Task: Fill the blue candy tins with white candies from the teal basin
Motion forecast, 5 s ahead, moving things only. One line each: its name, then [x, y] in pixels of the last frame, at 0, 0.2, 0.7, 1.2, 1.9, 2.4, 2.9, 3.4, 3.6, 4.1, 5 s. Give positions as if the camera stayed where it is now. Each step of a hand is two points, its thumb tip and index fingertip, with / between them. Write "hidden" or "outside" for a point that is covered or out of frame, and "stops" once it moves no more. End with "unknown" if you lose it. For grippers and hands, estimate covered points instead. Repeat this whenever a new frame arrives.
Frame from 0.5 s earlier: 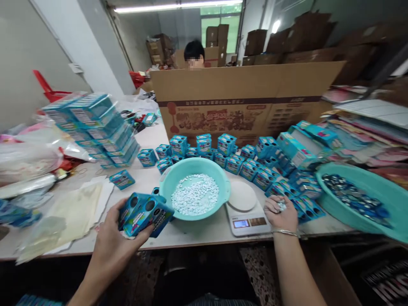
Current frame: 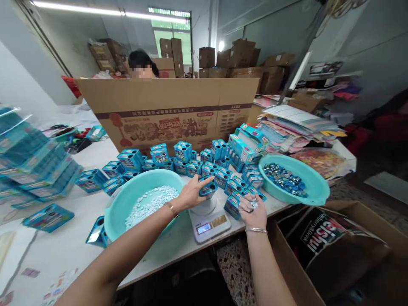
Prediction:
blue candy tin: [208, 189] [206, 192] [206, 193] [204, 193] [204, 193] [204, 193] [204, 193] [204, 193] [204, 193] [208, 191] [43, 226]
blue candy tin: [205, 180] [203, 183] [203, 185] [195, 166] [186, 240] [184, 232] [184, 230] [180, 233] stops
handful of white candies: [253, 204] [253, 203] [250, 200] [247, 194] [224, 179] [215, 177] [222, 173] [245, 184] [247, 188] [240, 187] [229, 189]
left hand: [206, 197]/[213, 178] [203, 201]/[211, 181] [198, 200]/[207, 177] [191, 172]/[196, 157] [174, 249]/[193, 236] [181, 241]/[190, 224] [178, 235]/[184, 218] [174, 228]/[174, 208] [180, 215]/[179, 195] [205, 194]/[208, 182] [44, 229]/[46, 221]
right hand: [253, 193]/[254, 199] [253, 193]/[255, 199] [250, 190]/[251, 196] [246, 184]/[249, 190] [227, 166]/[225, 173] [220, 161]/[217, 172] [225, 161]/[222, 170] [247, 174]/[247, 181] [248, 176]/[248, 184] [240, 175]/[240, 183] [227, 180]/[229, 183]

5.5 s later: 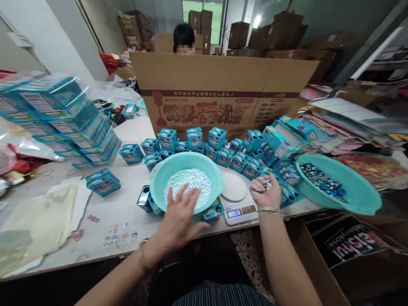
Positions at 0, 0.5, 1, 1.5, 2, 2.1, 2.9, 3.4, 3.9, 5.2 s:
blue candy tin: [214, 212] [230, 208] [240, 180] [237, 178] [237, 178] [240, 177] [239, 176] [238, 177] [239, 177] [242, 176]
handful of white candies: [267, 184] [289, 196] [293, 196] [273, 178] [256, 166] [254, 166] [251, 166] [259, 166] [257, 165] [253, 167]
left hand: [200, 215]/[197, 189] [226, 210]/[227, 203] [237, 184]/[234, 158] [187, 197]/[173, 176] [232, 185]/[231, 169] [239, 183]/[237, 169] [242, 178]/[240, 173] [238, 182]/[234, 169] [239, 182]/[234, 170] [238, 182]/[239, 178]
right hand: [268, 171]/[269, 180] [290, 185]/[290, 194] [294, 185]/[294, 192] [276, 168]/[275, 173] [263, 154]/[258, 163] [261, 153]/[255, 162] [257, 153]/[254, 163] [263, 155]/[262, 164] [261, 155]/[259, 163] [257, 154]/[253, 165]

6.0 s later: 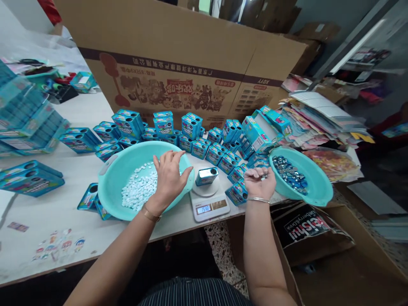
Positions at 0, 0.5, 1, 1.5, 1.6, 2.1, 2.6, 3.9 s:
blue candy tin: [207, 176] [211, 173] [113, 153] [36, 188] [35, 185] [26, 194] stops
blue candy tin: [88, 197] [88, 197] [88, 197] [88, 197] [88, 197] [83, 200] [115, 165] [196, 177]
handful of white candies: [263, 176] [262, 181] [255, 179] [219, 174] [219, 174] [227, 178] [250, 169] [135, 196]
left hand: [190, 166]/[185, 153] [213, 178]/[211, 165] [109, 161]/[105, 146] [29, 194]/[24, 180] [48, 190]/[12, 172] [92, 209]/[94, 190] [112, 174]/[99, 149] [158, 210]/[110, 206]
right hand: [268, 164]/[265, 174] [266, 169]/[264, 179] [255, 168]/[261, 178] [218, 163]/[221, 169] [217, 163]/[219, 170] [227, 167]/[229, 174] [252, 154]/[250, 166] [128, 204]/[137, 196]

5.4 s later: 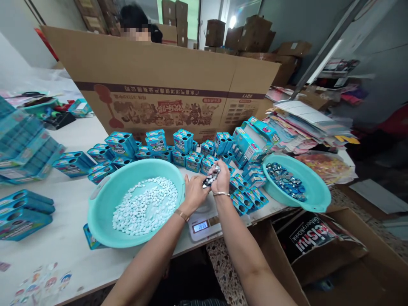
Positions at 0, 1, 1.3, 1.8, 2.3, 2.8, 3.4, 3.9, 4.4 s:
blue candy tin: [207, 182] [207, 182] [205, 184] [203, 186] [203, 186] [180, 174] [121, 187] [135, 194] [196, 182]
handful of white candies: [214, 174] [238, 179] [240, 184] [237, 183] [237, 185] [235, 183] [227, 182] [232, 188] [240, 188]
left hand: [209, 185]/[210, 180] [212, 189]/[213, 174] [205, 190]/[205, 173] [198, 192]/[201, 176] [201, 192]/[202, 176] [178, 178]/[175, 167] [123, 195]/[128, 186] [134, 197]/[135, 190] [191, 187]/[190, 175]
right hand: [220, 157]/[217, 164] [237, 170]/[243, 176] [239, 174]/[245, 179] [238, 176]/[241, 183] [238, 177]/[240, 184] [235, 175]/[238, 180] [225, 174]/[228, 177] [231, 178]/[235, 182] [241, 181]/[243, 185]

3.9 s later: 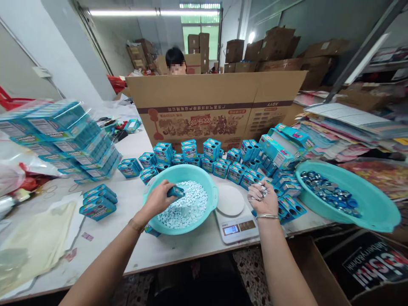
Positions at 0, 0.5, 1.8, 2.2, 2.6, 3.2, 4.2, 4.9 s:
blue candy tin: [176, 192] [227, 185] [233, 193] [235, 190] [235, 187] [235, 190] [165, 177] [93, 219]
handful of white candies: [262, 192] [271, 193] [277, 191] [259, 179] [247, 177] [275, 184] hidden [249, 187]
left hand: [175, 194]/[176, 189] [223, 188]/[221, 178] [234, 200]/[227, 172] [240, 199]/[235, 181] [238, 192]/[237, 184] [237, 195]/[235, 179] [163, 184]/[161, 172] [126, 223]/[103, 205]
right hand: [261, 182]/[265, 187] [272, 186]/[274, 190] [276, 183]/[280, 189] [260, 169]/[260, 175] [252, 163]/[250, 171] [275, 175]/[278, 182] unknown

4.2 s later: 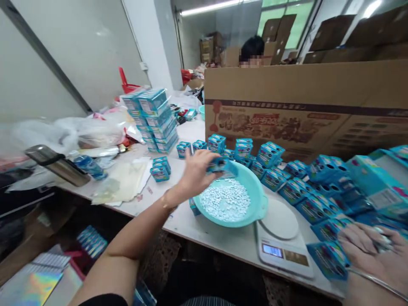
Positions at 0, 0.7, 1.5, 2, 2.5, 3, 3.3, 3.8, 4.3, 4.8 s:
blue candy tin: [221, 167] [156, 179] stops
blue candy tin: [194, 207] [194, 207] [231, 188] [290, 207] [281, 207] [281, 207] [281, 206] [284, 203] stops
handful of white candies: hidden [322, 216] [345, 238] [395, 271] [356, 230] [322, 210] [316, 203] [308, 197] [309, 198] [338, 208]
left hand: [221, 173]/[221, 161] [177, 192]/[166, 171] [231, 190]/[225, 165] [287, 214]/[295, 203] [255, 199]/[247, 179] [222, 209]/[218, 198] [273, 213]/[271, 193] [293, 209]/[292, 206] [294, 211]/[292, 204] [289, 212]/[286, 195]

